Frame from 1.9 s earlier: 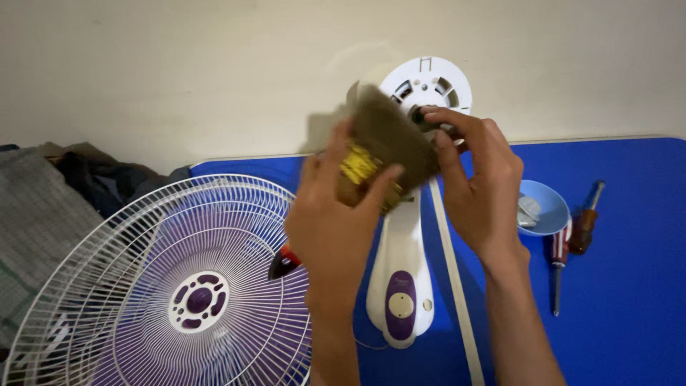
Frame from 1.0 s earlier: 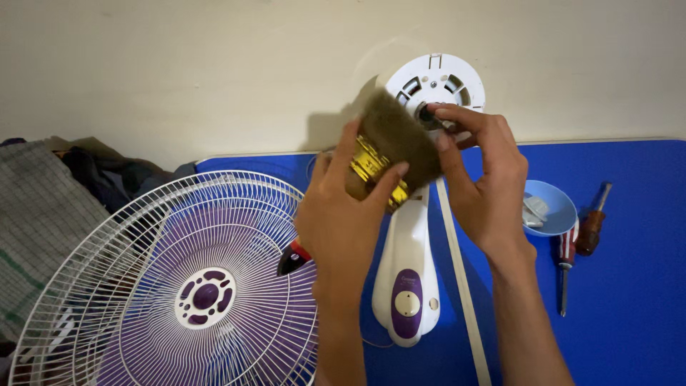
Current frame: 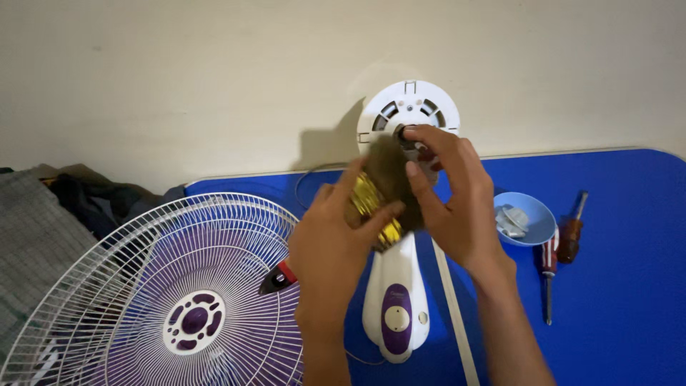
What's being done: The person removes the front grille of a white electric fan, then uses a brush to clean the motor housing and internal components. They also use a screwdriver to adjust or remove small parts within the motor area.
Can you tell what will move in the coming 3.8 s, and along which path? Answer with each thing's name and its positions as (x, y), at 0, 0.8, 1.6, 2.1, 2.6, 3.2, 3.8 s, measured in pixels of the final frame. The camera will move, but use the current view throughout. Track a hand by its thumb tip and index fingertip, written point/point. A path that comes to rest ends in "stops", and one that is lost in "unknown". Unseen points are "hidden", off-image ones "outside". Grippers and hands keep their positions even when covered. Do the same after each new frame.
wide wooden-handled paintbrush: (372, 206) (371, 190) (377, 188) (377, 188) (375, 184) (378, 180) (378, 188)
left hand: (400, 207)/(358, 158) (401, 197)/(363, 142) (406, 191)/(363, 138) (407, 194)/(365, 140) (403, 193)/(363, 139) (411, 191)/(368, 140) (406, 200)/(369, 146)

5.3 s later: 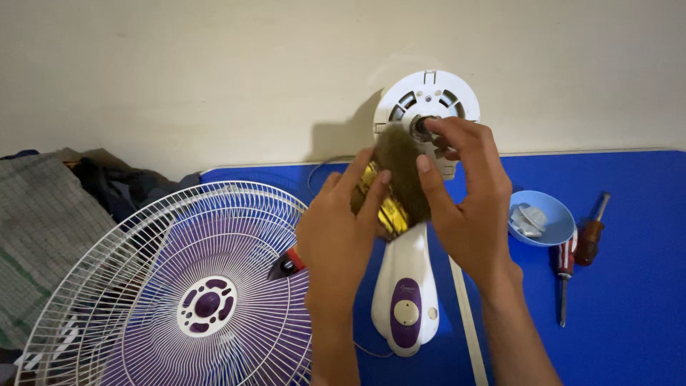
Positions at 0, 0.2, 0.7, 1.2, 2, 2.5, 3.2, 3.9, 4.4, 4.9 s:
wide wooden-handled paintbrush: (386, 204) (384, 206) (379, 205) (377, 217) (367, 181) (350, 183) (305, 204) (494, 122) (580, 126) (529, 116)
left hand: (386, 173)/(368, 147) (379, 178)/(356, 152) (371, 170)/(358, 149) (375, 184)/(360, 166) (361, 158)/(339, 131) (323, 141)/(315, 121) (266, 128)/(376, 98) (411, 159)/(364, 111) (447, 169)/(439, 132) (443, 175)/(437, 137)
right hand: (423, 157)/(430, 122) (421, 160)/(427, 127) (429, 154)/(434, 123) (434, 144)/(431, 130) (435, 165)/(430, 135) (439, 162)/(431, 132) (417, 266)/(410, 201) (556, 148)/(556, 102) (619, 118)/(635, 95) (495, 137)/(566, 87)

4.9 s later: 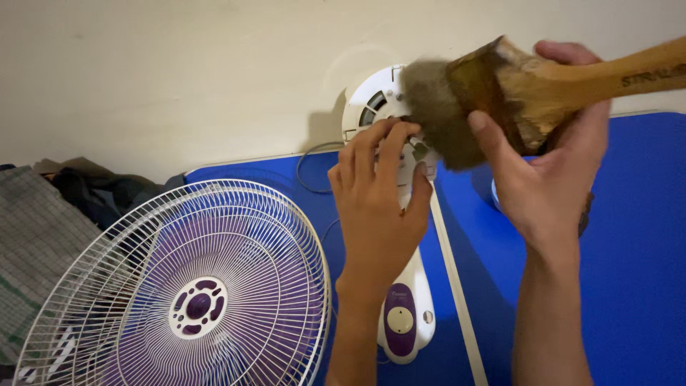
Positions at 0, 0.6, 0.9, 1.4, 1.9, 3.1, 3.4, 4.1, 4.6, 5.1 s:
wide wooden-handled paintbrush: (509, 99) (515, 118) (512, 93) (549, 75) (548, 87) (500, 94) (534, 96) (565, 72) (492, 56) (479, 58)
white fan motor housing on its stand: (386, 113) (395, 107) (389, 114) (396, 112) (396, 113) (379, 108) (389, 111) (403, 116) (381, 110) (371, 115)
right hand: (474, 123)/(548, 65) (496, 140)/(536, 79) (485, 109)/(545, 69) (519, 95)/(581, 49) (517, 103)/(584, 49) (488, 116)/(552, 68) (519, 126)/(574, 81) (537, 108)/(616, 50) (473, 80)/(559, 21) (455, 101)/(576, 8)

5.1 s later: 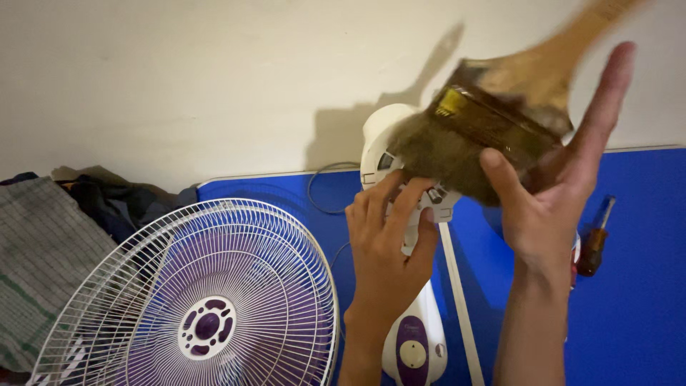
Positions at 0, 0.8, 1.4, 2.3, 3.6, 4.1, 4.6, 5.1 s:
wide wooden-handled paintbrush: (504, 113) (500, 100) (506, 105) (521, 111) (344, 156) (334, 171) (344, 164) (361, 171)
white fan motor housing on its stand: (391, 159) (395, 162) (401, 160) (409, 172) (442, 158) (433, 162) stops
left hand: (428, 212)/(428, 179) (427, 214)/(426, 182) (428, 215)/(431, 181) (388, 204)/(382, 175) (375, 195)/(339, 172) (355, 213)/(307, 179) (359, 210)/(309, 177) (377, 209)/(332, 186)
right hand: (477, 152)/(605, 73) (485, 143)/(588, 89) (485, 143)/(562, 95) (509, 155)/(568, 99) (438, 210)/(433, 177) stops

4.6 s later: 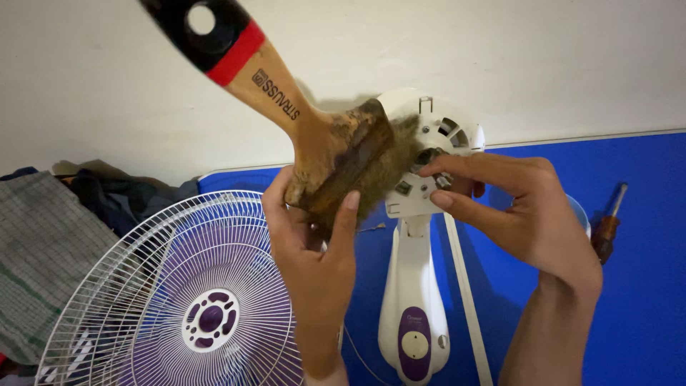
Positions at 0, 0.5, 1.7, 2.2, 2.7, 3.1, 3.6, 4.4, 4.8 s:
wide wooden-handled paintbrush: (334, 152) (351, 159) (285, 153) (286, 148) (282, 150) (317, 144) (312, 145) (317, 141) (307, 142)
left hand: (350, 199)/(300, 167) (368, 197)/(322, 174) (318, 187)/(261, 166) (315, 184)/(260, 162) (312, 184)/(263, 166) (334, 183)/(289, 158) (332, 183)/(292, 156) (341, 184)/(293, 157) (333, 183)/(289, 158)
right hand: (435, 197)/(428, 168) (437, 200)/(431, 168) (437, 199)/(427, 168) (442, 210)/(438, 165) (432, 130)/(439, 85) (446, 141)/(443, 94) (457, 121)/(440, 94) (459, 117)/(440, 92) (464, 123)/(439, 91)

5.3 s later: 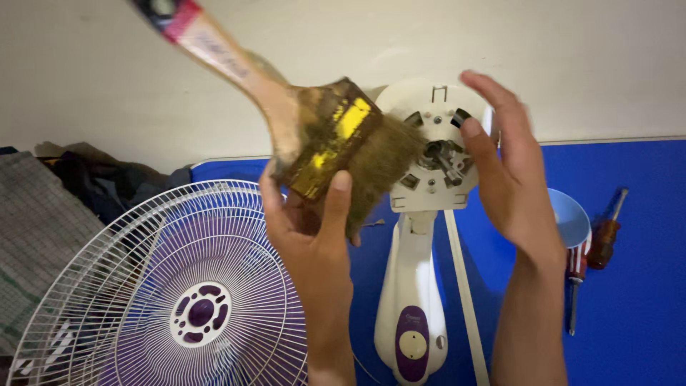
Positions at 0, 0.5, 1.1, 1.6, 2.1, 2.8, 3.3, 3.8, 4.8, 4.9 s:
wide wooden-handled paintbrush: (324, 134) (309, 137) (334, 135) (350, 139) (351, 139) (349, 141) (342, 142) (325, 144) (327, 150) (304, 143)
left hand: (339, 173)/(295, 145) (338, 174)/(288, 146) (359, 180)/(302, 149) (368, 178)/(318, 144) (368, 178)/(317, 147) (370, 180)/(316, 154) (366, 183)/(311, 159) (344, 185)/(293, 149) (345, 185)/(301, 145) (335, 185)/(288, 150)
right hand: (470, 126)/(468, 81) (432, 185)/(431, 157) (441, 186)/(443, 160) (443, 185)/(444, 157) (443, 185)/(442, 160) (441, 187)/(439, 160) (441, 189)/(440, 161) stops

